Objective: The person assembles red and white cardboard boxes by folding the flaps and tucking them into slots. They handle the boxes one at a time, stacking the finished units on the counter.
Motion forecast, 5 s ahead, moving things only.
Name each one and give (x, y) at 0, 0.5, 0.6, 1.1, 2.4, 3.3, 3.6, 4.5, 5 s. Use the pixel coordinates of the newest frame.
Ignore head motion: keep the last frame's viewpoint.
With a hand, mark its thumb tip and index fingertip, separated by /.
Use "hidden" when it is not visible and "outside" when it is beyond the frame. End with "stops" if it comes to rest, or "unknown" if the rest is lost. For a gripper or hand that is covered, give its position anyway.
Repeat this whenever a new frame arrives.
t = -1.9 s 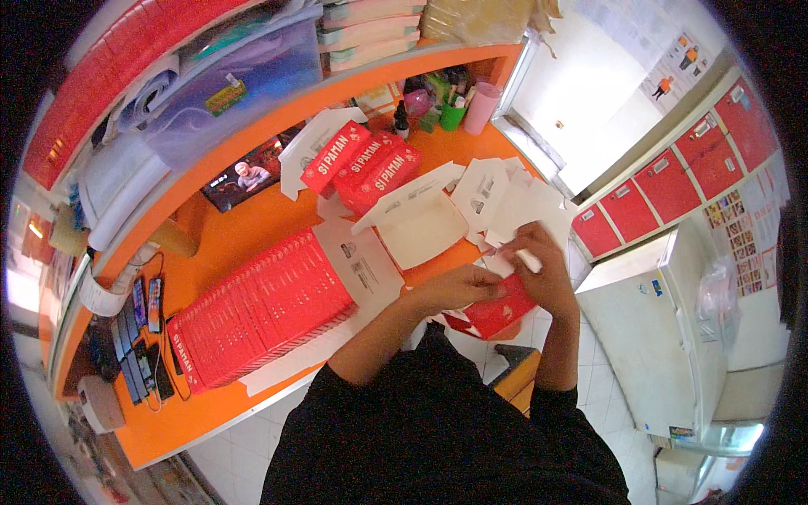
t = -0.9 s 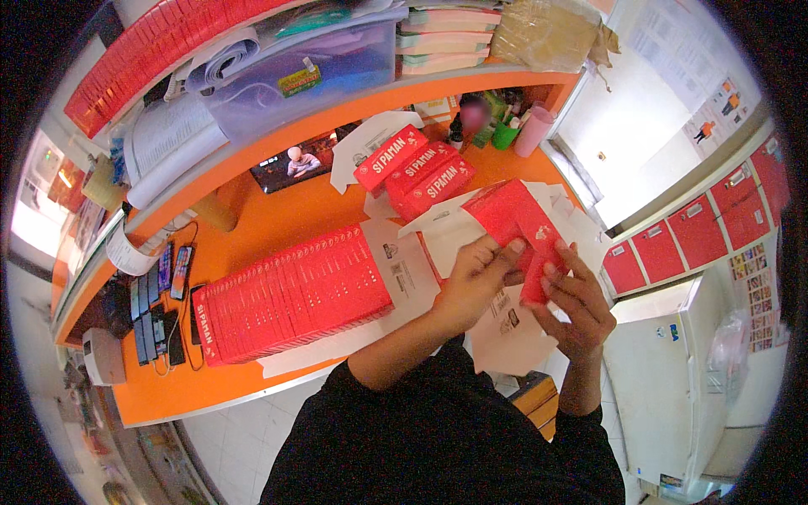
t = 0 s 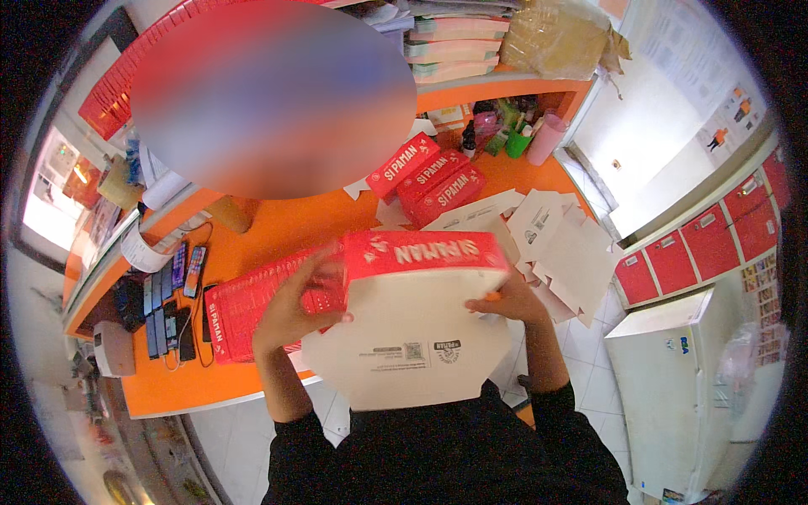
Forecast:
red and white cardboard box: (417, 303) (350, 292) (360, 293) (443, 268) (395, 307) (394, 305) (407, 320) (389, 308) (387, 311)
red and white cardboard box: (477, 217) (477, 247) (494, 241) (539, 218) stops
left hand: (349, 319)/(334, 261) (311, 326)/(291, 304) (323, 328)/(301, 307) (446, 317)/(409, 308) (361, 320)/(338, 295) (357, 301)/(341, 276) (356, 302)/(340, 277) (364, 298)/(339, 277) (368, 298)/(342, 276)
right hand: (469, 304)/(472, 260) (522, 257)/(528, 246) (542, 252)/(544, 244) (469, 295)/(462, 269) (403, 264)/(392, 245) (397, 273)/(379, 265) (388, 280)/(380, 281) (399, 275)/(377, 255) (402, 275)/(371, 260)

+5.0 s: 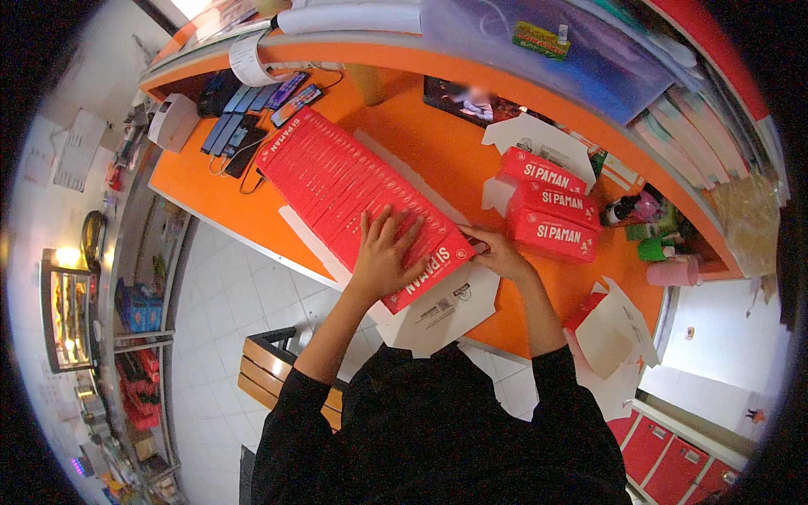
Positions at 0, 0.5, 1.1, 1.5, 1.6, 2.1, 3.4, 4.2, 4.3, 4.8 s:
red and white cardboard box: (432, 280) (430, 277) (430, 277) (426, 277) (427, 274) (422, 278) (418, 279) (415, 280) (416, 280) (418, 274)
left hand: (426, 258)/(421, 220) (424, 259)/(420, 222) (425, 259)/(419, 220) (416, 259)/(416, 222) (414, 258)/(415, 222) (421, 223)/(420, 194) (428, 232)/(419, 201) unknown
right hand: (470, 260)/(457, 225) (460, 251)/(449, 230) (458, 254)/(453, 239) (455, 253)/(453, 233) (455, 251)/(452, 230) (451, 251)/(447, 237) (451, 250)/(449, 239) (450, 246)/(446, 234) (449, 247)/(445, 234) (444, 248)/(440, 230)

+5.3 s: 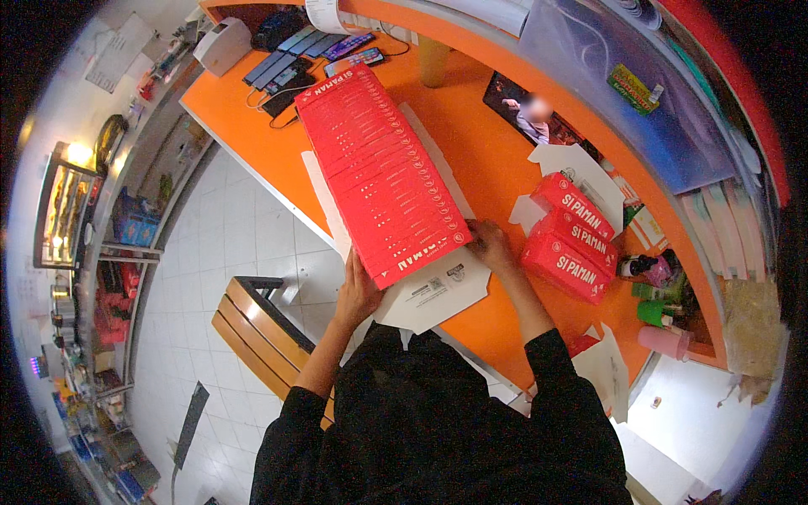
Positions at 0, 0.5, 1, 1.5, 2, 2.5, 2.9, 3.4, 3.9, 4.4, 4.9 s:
red and white cardboard box: (598, 366) (598, 366) (598, 366) (598, 366) (598, 366) (601, 368) (580, 362) (464, 281) (439, 280) (422, 274) (425, 276)
left hand: (389, 286)/(354, 246) (383, 288)/(361, 246) (380, 283)/(363, 245) (381, 282)/(361, 242) (384, 279)/(354, 243) (376, 293)/(354, 238) (393, 315)/(372, 258) (409, 323)/(386, 289) (389, 308)/(358, 266) (390, 304)/(380, 244) (404, 251)/(412, 220)
right hand: (463, 242)/(461, 222) (469, 242)/(459, 211) (464, 235)/(456, 209) (460, 236)/(457, 209) (454, 236)/(451, 220) (553, 364)/(569, 353) (577, 345)/(584, 336) (509, 270)/(507, 249) (484, 265)/(490, 240) (470, 258)/(474, 229) (472, 262)/(468, 228)

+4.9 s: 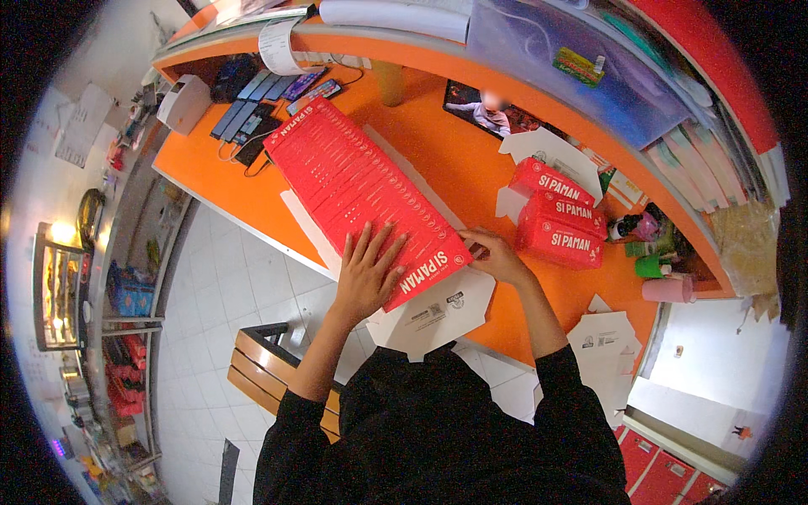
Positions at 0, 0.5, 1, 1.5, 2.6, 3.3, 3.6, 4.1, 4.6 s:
red and white cardboard box: (429, 284) (436, 283) (436, 284) (436, 284) (424, 280) (426, 273) (424, 271) (417, 273) (411, 276)
left hand: (402, 267)/(403, 236) (405, 272)/(400, 237) (426, 256)/(422, 226) (431, 245)/(422, 225) unknown
right hand: (468, 263)/(457, 232) (466, 262)/(453, 234) (468, 269)/(456, 236) (462, 272)/(452, 235) (451, 260)/(448, 245) (452, 254)/(448, 230) (445, 252)/(438, 228) (441, 241)/(435, 229) (452, 239)/(435, 216)

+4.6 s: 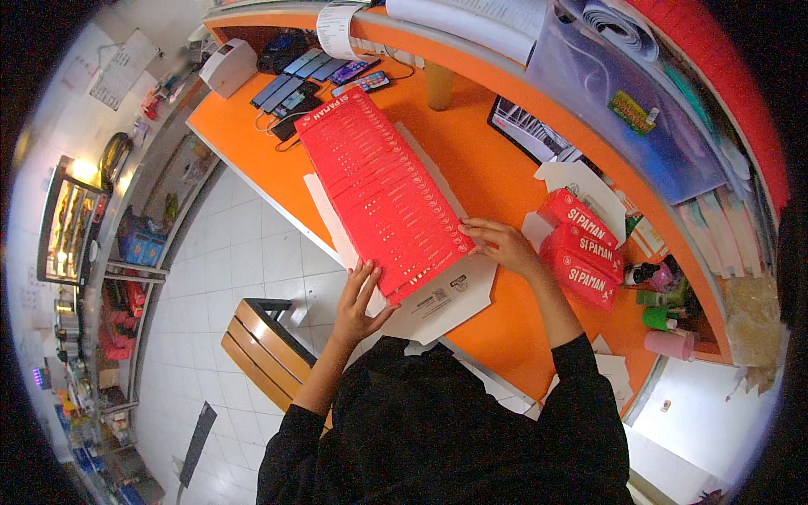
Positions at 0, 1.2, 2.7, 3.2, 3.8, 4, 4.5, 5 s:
red and white cardboard box: (583, 212) (582, 225) (441, 285) (444, 294) (435, 286) (435, 285) (438, 282) (439, 291)
left hand: (397, 305)/(379, 268) (428, 340)/(416, 313) (405, 303)/(399, 259) (428, 264)/(436, 233) (426, 265)/(435, 235) (421, 275)/(420, 239) (402, 305)/(367, 268) (401, 308)/(393, 276)
right hand: (473, 254)/(462, 227) (603, 266)/(608, 254) (480, 274)/(482, 245) (483, 285)/(479, 249) (469, 267)/(470, 253) (470, 264)/(472, 248) (466, 260)/(463, 245) (479, 255)/(465, 234)

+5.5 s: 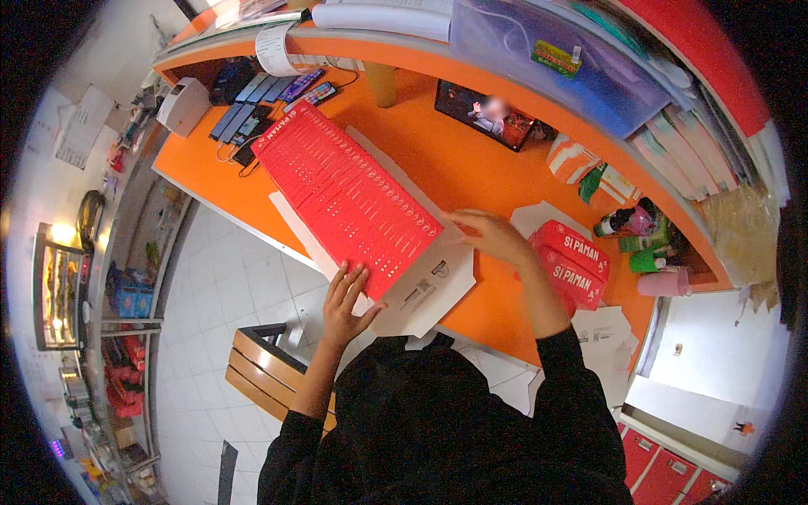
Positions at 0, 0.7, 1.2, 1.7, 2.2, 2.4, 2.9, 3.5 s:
red and white cardboard box: (572, 247) (611, 233) (448, 307) (446, 280) (442, 268) (445, 271) (446, 271) (423, 279)
left hand: (382, 302)/(367, 271) (385, 291)/(352, 276) (384, 289)/(353, 267) (393, 297)/(356, 267) (390, 292)/(370, 268) (388, 293)/(368, 269) (386, 291)/(366, 267) (394, 312)/(363, 272)
right hand: (467, 239)/(453, 212) (592, 263)/(603, 239) (462, 281)/(461, 268) (477, 244)/(477, 219) (481, 240)/(474, 219) (484, 243)/(476, 220) (484, 244)/(476, 221) (460, 259)/(454, 225)

